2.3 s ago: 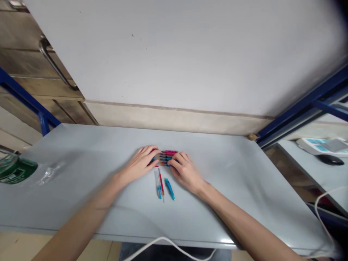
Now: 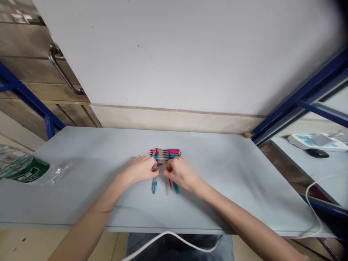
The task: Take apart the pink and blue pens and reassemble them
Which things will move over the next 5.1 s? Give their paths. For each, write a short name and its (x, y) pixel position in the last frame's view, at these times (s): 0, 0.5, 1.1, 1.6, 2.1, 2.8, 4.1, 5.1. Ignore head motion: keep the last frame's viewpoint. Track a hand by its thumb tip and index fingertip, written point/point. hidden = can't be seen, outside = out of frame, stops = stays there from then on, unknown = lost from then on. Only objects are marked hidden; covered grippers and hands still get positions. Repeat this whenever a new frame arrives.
clear pen barrel with blue clip: (154, 185) (158, 177) (163, 168) (163, 166) (161, 161) hidden hidden hidden
red ink refill: (170, 183) (182, 173) (184, 165) (177, 157) (171, 156) (170, 158) (167, 157) (167, 156)
left hand: (156, 170)/(151, 173) (163, 168)/(160, 169) (167, 167)/(167, 167) (167, 164)/(166, 164) (167, 160)/(168, 158) (166, 159)/(169, 159) (164, 157)/(164, 160) (163, 157)/(163, 160)
right hand: (168, 170)/(172, 175) (179, 165)/(180, 167) (178, 153)/(181, 160) (183, 149)/(182, 153) (178, 151)/(177, 154) (172, 158)/(171, 162) (173, 175)/(170, 175) (181, 150)/(180, 150)

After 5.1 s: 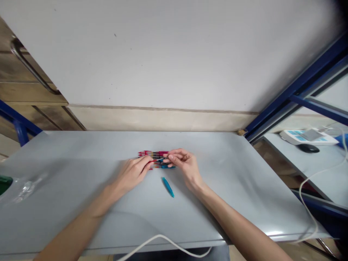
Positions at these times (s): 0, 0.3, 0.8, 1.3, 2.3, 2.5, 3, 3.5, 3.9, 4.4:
blue pen grip section: (168, 187) (168, 187) (168, 187) (164, 189) (169, 158) (174, 154) (169, 159) (162, 165) (161, 166) (163, 164)
left hand: (151, 162)/(151, 165) (152, 163)/(153, 166) (152, 165)/(152, 167) (151, 162)/(152, 163) (150, 162)/(152, 163) (151, 162)/(153, 162) (151, 163)/(153, 163) (155, 167)/(162, 152) (155, 167)/(161, 155) (153, 165)/(155, 165)
right hand: (169, 154)/(169, 154) (168, 155)/(167, 156) (162, 161)/(162, 158) (168, 190)/(173, 187) (171, 158)/(169, 157) (173, 154)/(171, 153) (169, 158)/(167, 156) (166, 163)/(159, 162) (162, 163)/(163, 170) (162, 164)/(160, 165)

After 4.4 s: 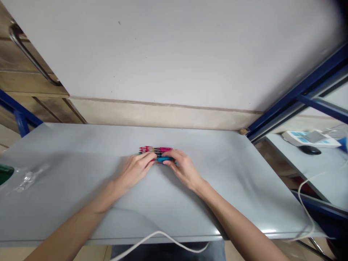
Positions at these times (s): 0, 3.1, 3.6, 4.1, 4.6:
clear pen barrel with blue clip: hidden (145, 165) (145, 165) (145, 165) (153, 169)
blue pen grip section: (164, 159) (163, 166) (163, 166) (163, 166) (160, 169)

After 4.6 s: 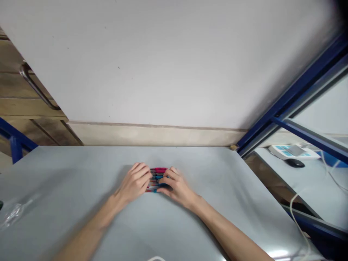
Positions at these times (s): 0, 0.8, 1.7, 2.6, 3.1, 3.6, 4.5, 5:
left hand: (148, 175)/(151, 181) (158, 186)/(161, 183) (148, 182)/(153, 184) (150, 180)/(152, 183) (149, 179)/(152, 182) (157, 180)/(158, 180) (163, 178)/(163, 177) (156, 176)/(160, 179)
right hand: (157, 192)/(159, 186) (161, 185)/(160, 185) (163, 179)/(159, 175) (162, 178)/(158, 178) (162, 179)/(156, 177) (163, 179)/(157, 175) (171, 175)/(164, 176) (166, 178)/(162, 178)

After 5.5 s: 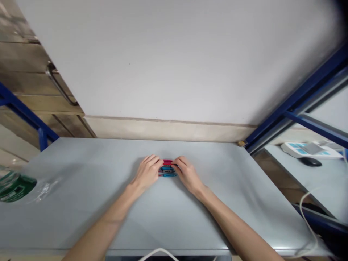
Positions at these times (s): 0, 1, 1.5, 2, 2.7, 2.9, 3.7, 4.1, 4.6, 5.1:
clear pen barrel with blue clip: hidden hidden hidden hidden hidden (142, 194) (158, 206) (157, 205) (158, 204) (159, 200)
red ink refill: hidden (165, 156) (167, 158) (165, 157) hidden hidden hidden (182, 200) (180, 202) (177, 197)
blue pen grip section: hidden hidden hidden hidden (189, 169) (175, 185) hidden hidden hidden (183, 183)
left hand: (159, 164)/(162, 167) (161, 159)/(160, 166) (162, 162)/(162, 168) (163, 161)/(164, 166) (166, 170)/(166, 171) (156, 176)/(155, 178) (160, 185)/(161, 187) (162, 184)/(163, 185) (162, 185)/(164, 183) (161, 178)/(162, 182)
right hand: (174, 165)/(171, 167) (168, 179)/(165, 184) (168, 183)/(166, 189) (174, 172)/(167, 171) (181, 164)/(177, 166) (168, 184)/(166, 189) (170, 189)/(171, 196) (176, 188)/(180, 195) (175, 192)/(177, 197) (178, 174)/(170, 169)

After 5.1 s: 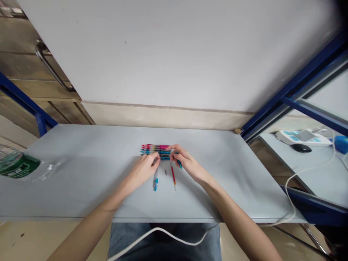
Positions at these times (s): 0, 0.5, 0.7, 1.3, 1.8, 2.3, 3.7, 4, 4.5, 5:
red ink refill: (173, 175) (166, 177) stops
blue pen grip section: (179, 163) (179, 165) (178, 168) (174, 176) (167, 175) stops
bunch of pink and blue pens: (157, 152) (157, 152) (157, 152) (157, 152) (161, 156) (162, 160) (164, 147) (163, 141) (167, 150) (164, 159)
left hand: (159, 161)/(160, 164) (160, 161)/(159, 165) (160, 161)/(159, 164) (158, 158)/(156, 161) (152, 150)/(153, 152) (159, 151)/(160, 150) (158, 146)/(164, 145) (157, 146)/(158, 151) (162, 149)/(163, 151) (163, 151)/(162, 153)
right hand: (175, 155)/(167, 152) (170, 153)/(174, 156) (171, 158)/(173, 161) (172, 165)/(172, 167) (170, 159)/(168, 159) (169, 155)/(166, 157) (169, 147)/(167, 148) (165, 147)/(163, 145) (169, 147)/(166, 149) (168, 150)/(165, 151)

